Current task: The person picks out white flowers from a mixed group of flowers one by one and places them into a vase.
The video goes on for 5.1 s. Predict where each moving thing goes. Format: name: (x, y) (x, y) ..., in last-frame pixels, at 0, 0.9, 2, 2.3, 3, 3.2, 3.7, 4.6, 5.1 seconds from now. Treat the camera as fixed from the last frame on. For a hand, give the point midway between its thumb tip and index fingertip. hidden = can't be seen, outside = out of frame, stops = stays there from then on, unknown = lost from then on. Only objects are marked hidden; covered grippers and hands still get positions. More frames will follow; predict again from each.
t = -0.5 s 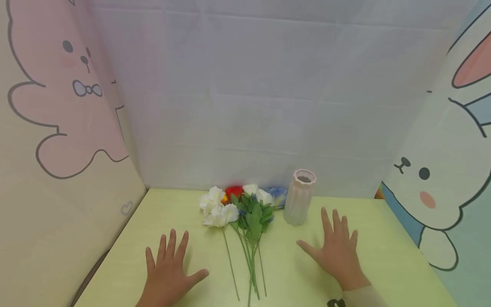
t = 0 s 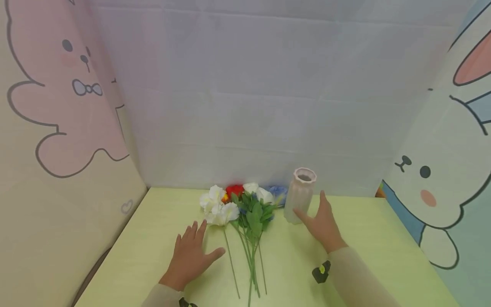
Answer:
white rose with leafy stem: (256, 223) (256, 223) (256, 223) (256, 223) (254, 222) (251, 220) (252, 217) (244, 209) (250, 206)
left hand: (212, 235) (222, 235) (250, 242) (251, 244) (248, 239) (246, 239) (246, 234) (248, 233) (246, 227)
right hand: (309, 200) (298, 190) (297, 193) stops

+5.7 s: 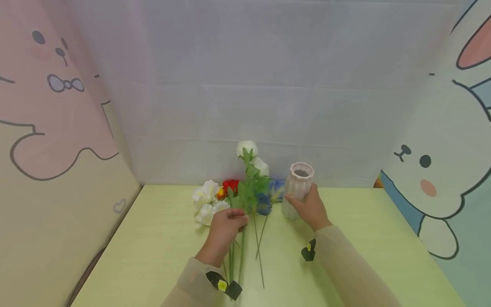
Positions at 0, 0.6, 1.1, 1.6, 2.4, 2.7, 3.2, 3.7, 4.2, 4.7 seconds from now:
white rose with leafy stem: (248, 192) (249, 188) (246, 185) (251, 179) (237, 173) (235, 166) (222, 162) (226, 157) (235, 135) (249, 129)
left hand: (246, 216) (247, 215) (247, 213) (251, 210) (249, 202) (248, 189) (244, 174) (251, 168) (258, 150) (269, 148)
right hand: (295, 190) (295, 189) (295, 190) (293, 193) (294, 196) stops

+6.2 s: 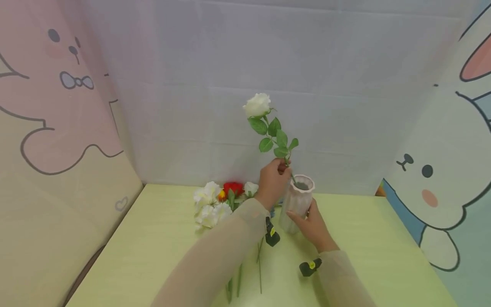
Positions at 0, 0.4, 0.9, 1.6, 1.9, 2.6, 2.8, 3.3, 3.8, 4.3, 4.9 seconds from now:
white rose with leafy stem: (279, 143) (291, 141) (303, 146) (313, 154) (309, 171) stops
left hand: (289, 166) (293, 168) (295, 174) (298, 177) (298, 177) (283, 189) (274, 191) (255, 207) (240, 223) (243, 233) (240, 238)

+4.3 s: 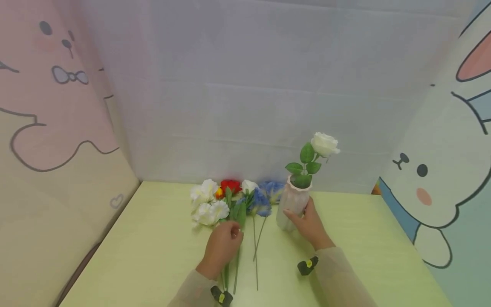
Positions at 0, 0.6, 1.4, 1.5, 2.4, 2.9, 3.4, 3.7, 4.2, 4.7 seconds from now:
white rose with leafy stem: (241, 218) (241, 218) (240, 219) (240, 218) (238, 215) (237, 215) (237, 214) (237, 212) (241, 199) (246, 186)
left hand: (240, 231) (237, 236) (239, 237) (237, 236) (235, 237) (236, 236) (235, 237) (236, 234) (244, 217) (252, 205)

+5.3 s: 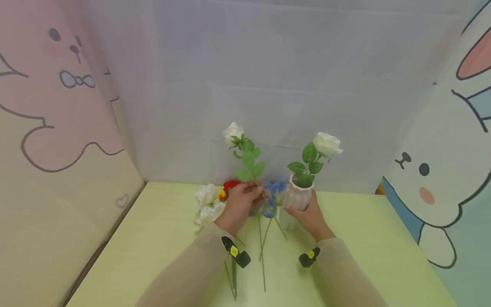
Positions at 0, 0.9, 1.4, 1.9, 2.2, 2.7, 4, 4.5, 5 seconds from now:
white rose with leafy stem: (252, 172) (256, 135) (258, 121) (257, 121) (259, 128) (262, 134) (292, 150) (299, 165) (297, 164)
left hand: (262, 186) (267, 151) (269, 136) (269, 134) (270, 141) (276, 148) (293, 170) (293, 171) (287, 173)

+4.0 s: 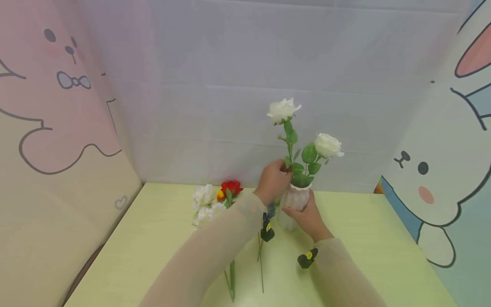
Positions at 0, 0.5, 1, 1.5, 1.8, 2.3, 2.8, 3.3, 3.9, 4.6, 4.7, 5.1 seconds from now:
white rose with leafy stem: (290, 150) (297, 165) stops
white iris on thin stem: (214, 230) (214, 230) (214, 230) (214, 230) (214, 230) (214, 230) (214, 230) (214, 232) (217, 229) (221, 223) (221, 221) (215, 216)
left hand: (291, 170) (291, 171) (285, 173) (262, 198) (242, 206) (214, 216) (210, 228) (215, 246) (218, 241) (223, 233) (225, 231) (220, 221)

